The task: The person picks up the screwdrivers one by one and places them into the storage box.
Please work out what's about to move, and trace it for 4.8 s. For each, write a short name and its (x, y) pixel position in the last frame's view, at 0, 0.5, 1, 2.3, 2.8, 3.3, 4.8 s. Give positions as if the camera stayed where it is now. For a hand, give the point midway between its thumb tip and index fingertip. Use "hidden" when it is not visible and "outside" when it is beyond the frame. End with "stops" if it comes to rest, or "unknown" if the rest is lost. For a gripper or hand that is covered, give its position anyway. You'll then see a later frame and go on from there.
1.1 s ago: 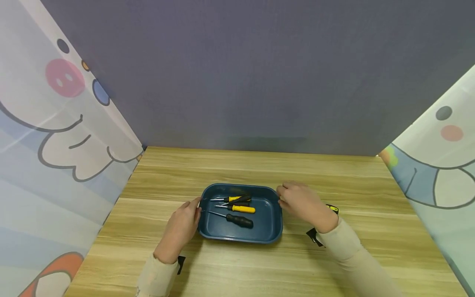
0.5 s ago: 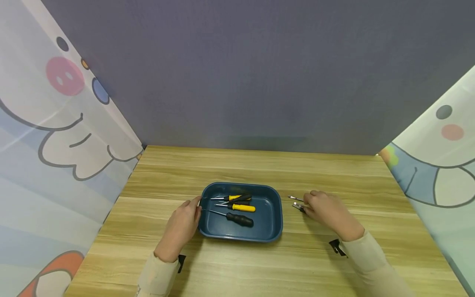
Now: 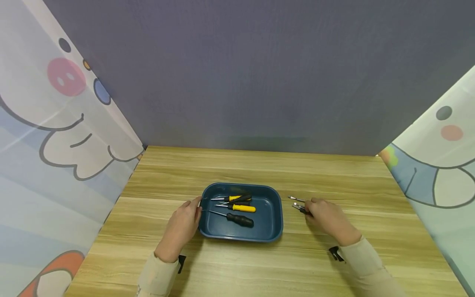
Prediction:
small black screwdriver: (303, 210) (303, 211) (303, 212) hidden (235, 212) (235, 212) (239, 214)
right hand: (312, 220) (311, 220) (312, 217) (243, 208) (238, 214) (238, 214) (304, 204)

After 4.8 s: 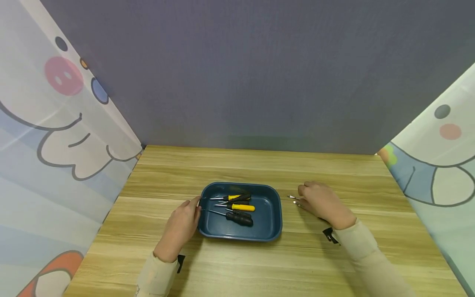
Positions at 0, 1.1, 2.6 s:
black screwdriver with yellow markings: (297, 198) (313, 203) (258, 190)
right hand: (303, 204) (319, 208) (268, 195)

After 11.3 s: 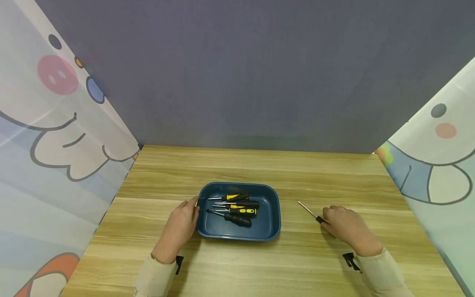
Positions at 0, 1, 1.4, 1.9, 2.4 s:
slim black screwdriver: (321, 220) (320, 215) (307, 202) (277, 192) (245, 195)
right hand: (329, 231) (328, 224) (314, 211) (284, 199) (250, 199)

